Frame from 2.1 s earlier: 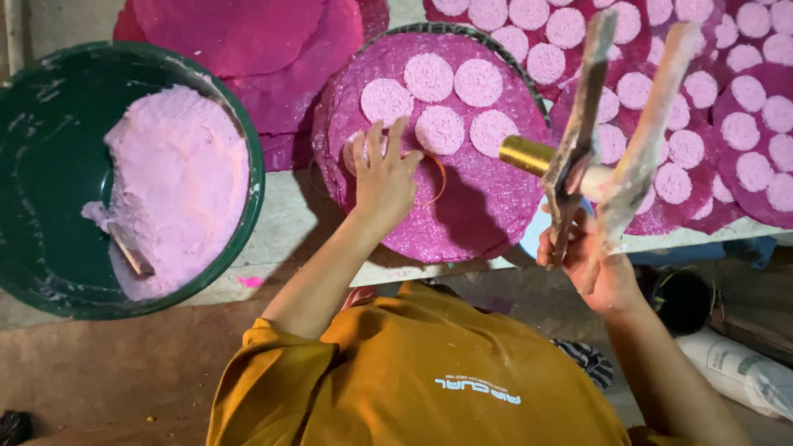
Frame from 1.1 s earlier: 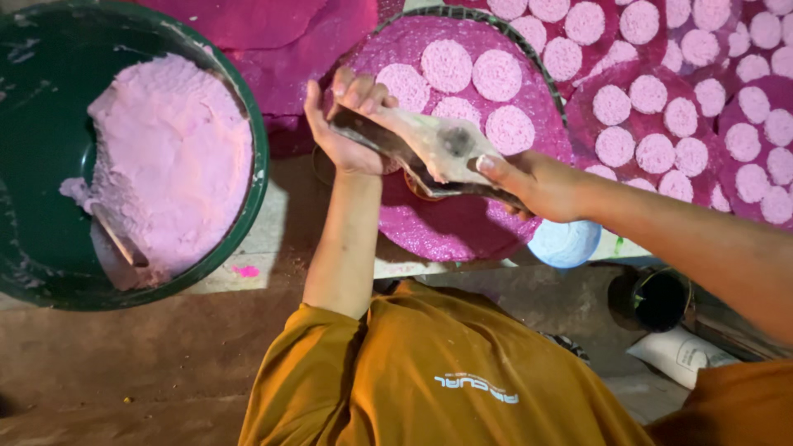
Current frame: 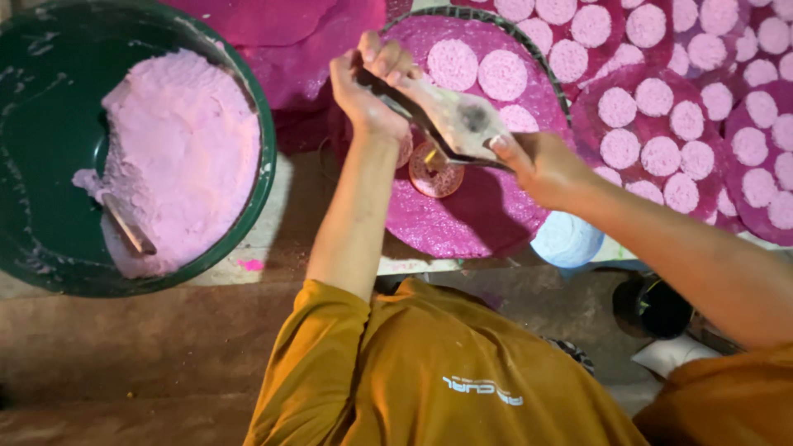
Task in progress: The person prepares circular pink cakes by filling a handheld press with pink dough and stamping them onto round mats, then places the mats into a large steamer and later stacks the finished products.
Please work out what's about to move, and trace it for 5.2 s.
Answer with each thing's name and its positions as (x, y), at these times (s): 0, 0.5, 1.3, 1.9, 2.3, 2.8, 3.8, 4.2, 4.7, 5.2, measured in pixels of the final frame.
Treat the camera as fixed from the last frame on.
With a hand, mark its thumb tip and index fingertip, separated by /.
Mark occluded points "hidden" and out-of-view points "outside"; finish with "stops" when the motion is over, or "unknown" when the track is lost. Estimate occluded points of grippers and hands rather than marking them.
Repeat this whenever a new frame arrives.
wooden press handle with brass barrel: (440, 146) (454, 123) (682, 260) (516, 312) (289, 442) outside outside outside outside outside
wooden press handle with white plunger: (471, 121) (501, 121) (712, 287) (560, 347) outside (22, 256) outside outside outside outside
orange ring mold: (436, 171) (436, 171) (502, 181) (486, 173) stops
thin dough spatula: (128, 225) (128, 225) (128, 225) (128, 225) (128, 225) (122, 224) (111, 220) (132, 273) (63, 179) (30, 200)
left hand: (352, 53)/(371, 65) (356, 56)/(383, 54) (522, 211)/(503, 135) (519, 359)/(553, 312) (298, 402)/(329, 372) outside outside outside outside outside
right hand: (497, 140)/(501, 160) (529, 154)/(508, 161) (710, 333)/(662, 275) (589, 392)/(625, 335) outside/(372, 442) (30, 184)/outside (132, 232)/(70, 217) (152, 290)/(90, 270) (31, 185)/(10, 168) (19, 214)/outside

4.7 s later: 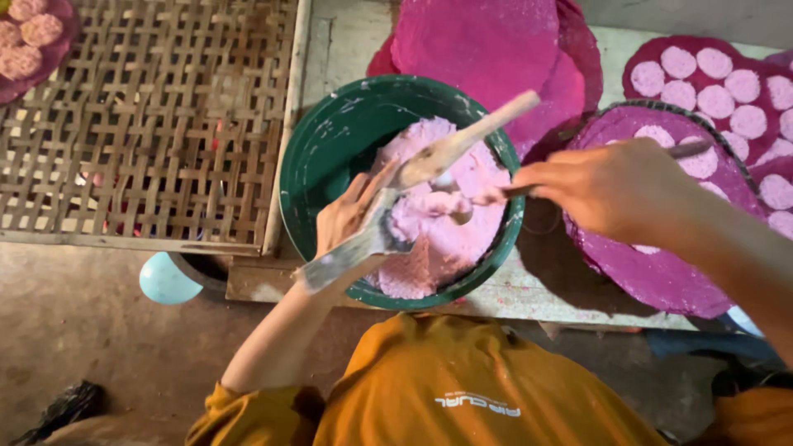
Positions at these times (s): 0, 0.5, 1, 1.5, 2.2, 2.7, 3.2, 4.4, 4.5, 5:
wooden press handle with brass barrel: (382, 229) (355, 208) (358, 212) (359, 212) (345, 183) (356, 164) (340, 155) outside outside (786, 194)
wooden press handle with white plunger: (428, 161) (397, 142) (401, 153) (405, 139) (363, 90) (351, 66) (380, 55) outside outside outside
thin dough spatula: (514, 191) (513, 201) (522, 202) (505, 197) (458, 168) (451, 191) (431, 219) stops
left hand: (412, 229)/(397, 158) (387, 188)/(390, 174) (404, 222)/(395, 178) (397, 215)/(386, 170) (371, 156)/(328, 119) (380, 160)/(355, 119) (382, 176)/(378, 143) outside outside (713, 99)/(738, 101)
right hand: (536, 192)/(507, 179) (573, 209)/(535, 187) (560, 214)/(522, 192) (581, 232)/(528, 190) (480, 201)/(454, 156) (455, 198)/(446, 166) (463, 217)/(461, 169) outside outside outside

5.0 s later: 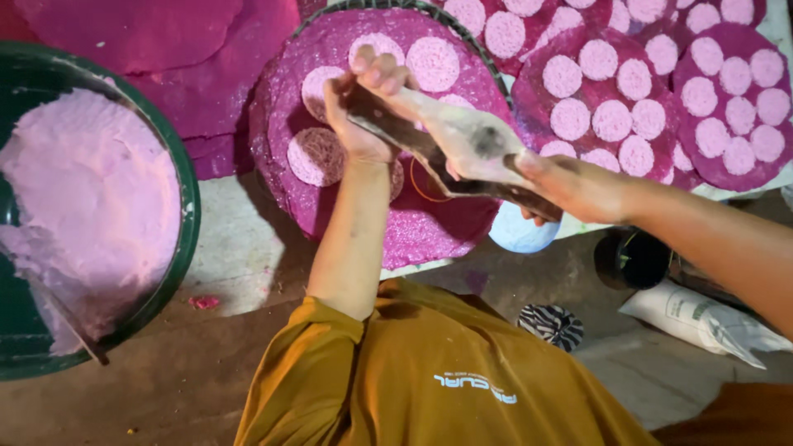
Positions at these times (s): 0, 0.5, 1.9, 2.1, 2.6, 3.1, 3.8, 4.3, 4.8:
wooden press handle with brass barrel: (444, 171) (449, 162) (426, 142) (502, 135) (588, 188) (607, 205) stops
wooden press handle with white plunger: (481, 141) (485, 137) (473, 148) (555, 157) (628, 220) (637, 238) (633, 239) (628, 239) (636, 241)
orange ring mold: (435, 177) (435, 177) (435, 177) (435, 177) (438, 157) (435, 154) (432, 159) (432, 159) (419, 181)
left hand: (327, 79)/(357, 75) (349, 69)/(374, 79) (340, 59)/(375, 53) (399, 128)/(404, 133) (433, 185)/(456, 151) (465, 164)/(462, 158) (420, 175)/(443, 151) (446, 192)/(432, 123) (431, 224)/(405, 144)
right hand: (525, 157)/(526, 213) (519, 153)/(539, 200) (509, 175)/(485, 173) (580, 202)/(532, 198) (635, 269)/(576, 235) (635, 286)/(596, 231) (631, 288)/(604, 216) (625, 288)/(587, 228) (628, 290)/(600, 223)

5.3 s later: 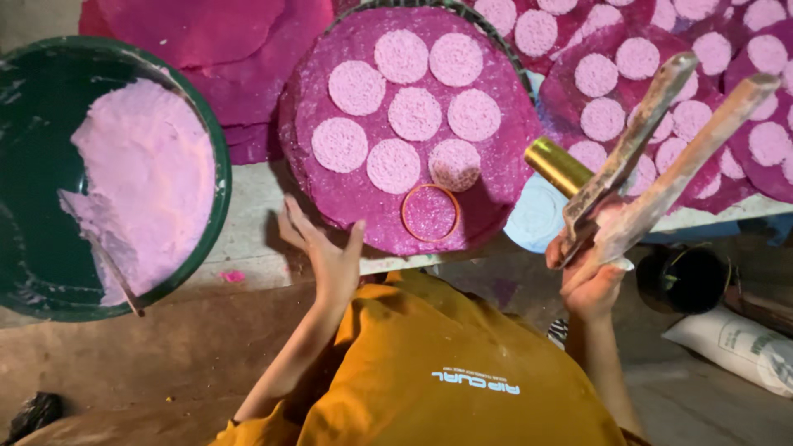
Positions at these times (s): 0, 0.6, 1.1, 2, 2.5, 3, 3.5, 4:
wooden press handle with brass barrel: (589, 201) (445, 162) (368, 193) (369, 195) (356, 266) (275, 371) outside outside
wooden press handle with white plunger: (626, 229) (484, 149) (381, 161) (382, 169) (394, 238) (318, 418) (84, 273) outside
thin dough spatula: (116, 275) (116, 275) (116, 275) (116, 275) (116, 275) (116, 275) (75, 280) (45, 284)
round tray with magenta mats and pink cakes: (409, 128) (418, 137) (381, 127) stops
left hand: (365, 218)/(293, 190) (332, 129)/(292, 95) (225, 133)/(265, 139) (243, 135)/(276, 148) (404, 247)/(417, 264) (293, 347)/(327, 328) outside/(27, 291) outside
right hand: (629, 272)/(583, 218) (513, 175)/(486, 202) (420, 161)/(458, 199) (415, 174)/(430, 186) (453, 274)/(468, 221) (340, 439)/(369, 387) (122, 224)/(109, 223) (54, 307)/(68, 290)

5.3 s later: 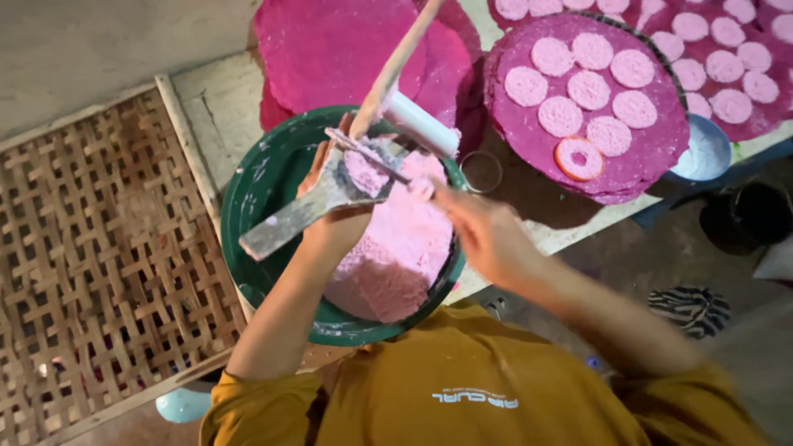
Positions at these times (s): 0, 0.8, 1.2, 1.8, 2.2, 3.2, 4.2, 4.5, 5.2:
wooden press handle with brass barrel: (349, 183) (367, 196) (185, 209) (526, 202) (643, 176) (670, 121) (646, 105) (707, 87) (769, 106)
wooden press handle with white plunger: (374, 105) (399, 134) (195, 141) outside outside (706, 84) (684, 90) (762, 88) outside
orange ring mold: (579, 159) (579, 159) (579, 159) (579, 159) (579, 159) (579, 159) (579, 159) (614, 133) (613, 137)
thin dough spatula: (396, 176) (455, 196) (401, 243) hidden hidden (577, 148) stops
left hand: (370, 180)/(344, 126) (374, 199)/(360, 143) (221, 210)/(181, 181) (544, 222)/(553, 216) (659, 192)/(654, 166) (584, 52)/(612, 55) (585, 147)/(569, 111) (599, 155)/(605, 133) (624, 163)/(594, 107)
right hand: (451, 220)/(429, 185) (461, 209)/(447, 198) (434, 275)/(404, 234) (792, 89)/outside outside (735, 97)/(722, 145) (742, 100)/(681, 135) outside/(704, 125) outside/(748, 141)

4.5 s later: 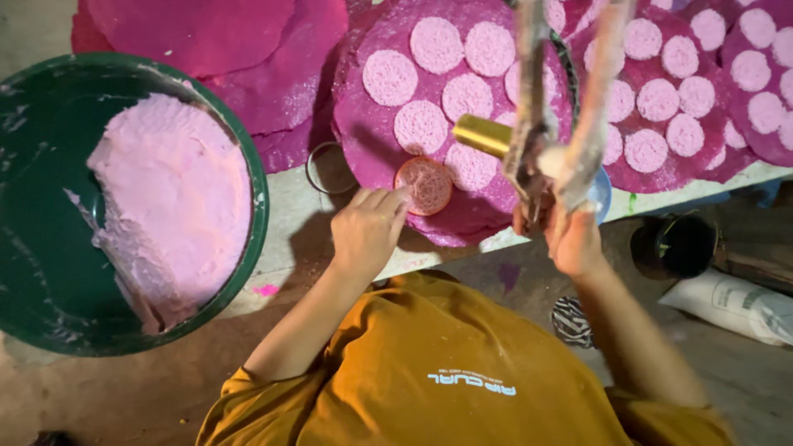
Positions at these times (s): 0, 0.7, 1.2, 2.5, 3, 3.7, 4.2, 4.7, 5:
wooden press handle with brass barrel: (525, 151) (595, 184) (609, 188) (391, 172) (366, 167) (385, 148) (481, 142) (559, 176) (478, 162)
wooden press handle with white plunger: (576, 167) (640, 219) (658, 223) (410, 139) (384, 138) (404, 122) (523, 153) (590, 189) (509, 162)
orange ring mold: (423, 186) (424, 188) (382, 155) (369, 183) (369, 183) (369, 183) (378, 164) (377, 164) (378, 175)
left hand: (404, 208)/(412, 184) (438, 217)/(406, 149) (395, 188)/(356, 115) (275, 110)/(301, 114) (232, 93)/(267, 102) (270, 69)/(299, 83) (363, 188)/(370, 152) (377, 197)/(375, 152) (390, 203)/(355, 126)
right hand: (597, 208)/(526, 191) (634, 264)/(575, 214) (644, 273)/(583, 223) (441, 147)/(477, 188) (413, 150)/(433, 174) (430, 134)/(436, 145) (544, 201)/(494, 196) (600, 233)/(546, 214) (528, 208)/(490, 213)

